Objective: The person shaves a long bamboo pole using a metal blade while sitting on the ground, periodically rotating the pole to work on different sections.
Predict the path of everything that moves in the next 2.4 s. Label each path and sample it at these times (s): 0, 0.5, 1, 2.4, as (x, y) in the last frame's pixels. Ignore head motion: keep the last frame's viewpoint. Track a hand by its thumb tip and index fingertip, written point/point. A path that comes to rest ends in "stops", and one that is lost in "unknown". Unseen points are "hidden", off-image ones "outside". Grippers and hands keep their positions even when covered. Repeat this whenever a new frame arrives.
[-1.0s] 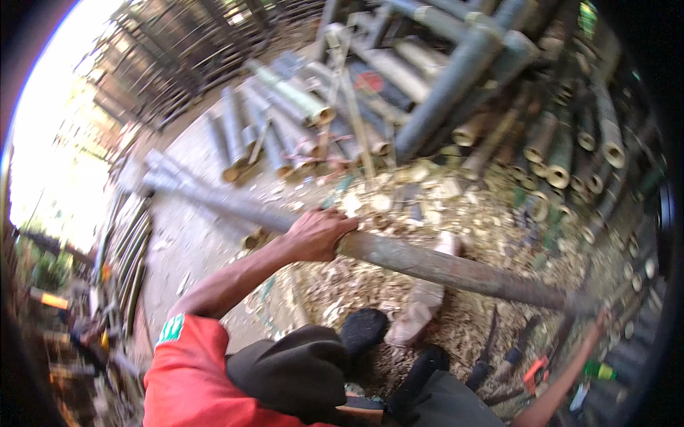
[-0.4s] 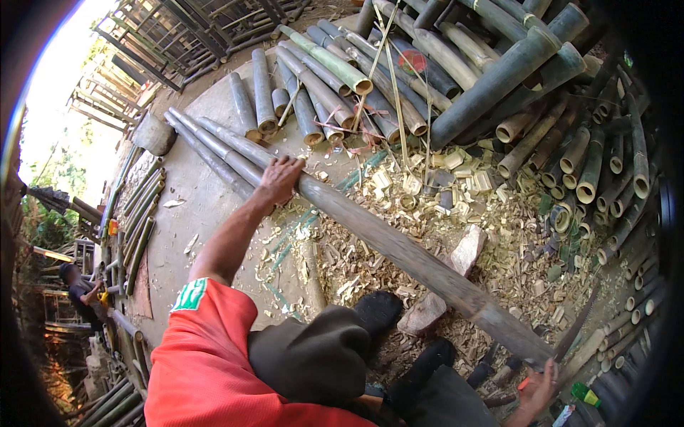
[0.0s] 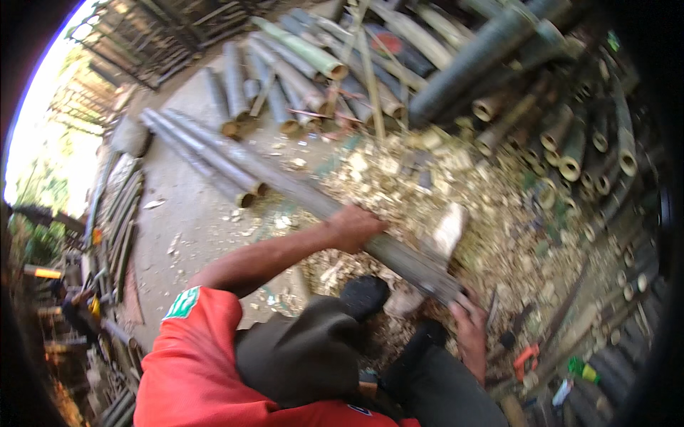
long grey bamboo pole: (296, 190) (318, 203) (319, 197) (320, 192)
metal knife with dark handle: (491, 312) (488, 318) (505, 317) (456, 254)
left hand: (350, 250)/(374, 227) (358, 240)/(372, 224) (353, 237)/(367, 218) (359, 235)/(370, 222)
right hand: (457, 306)/(459, 291) (468, 339)/(491, 329) (476, 339)/(497, 332) (469, 290)/(477, 283)

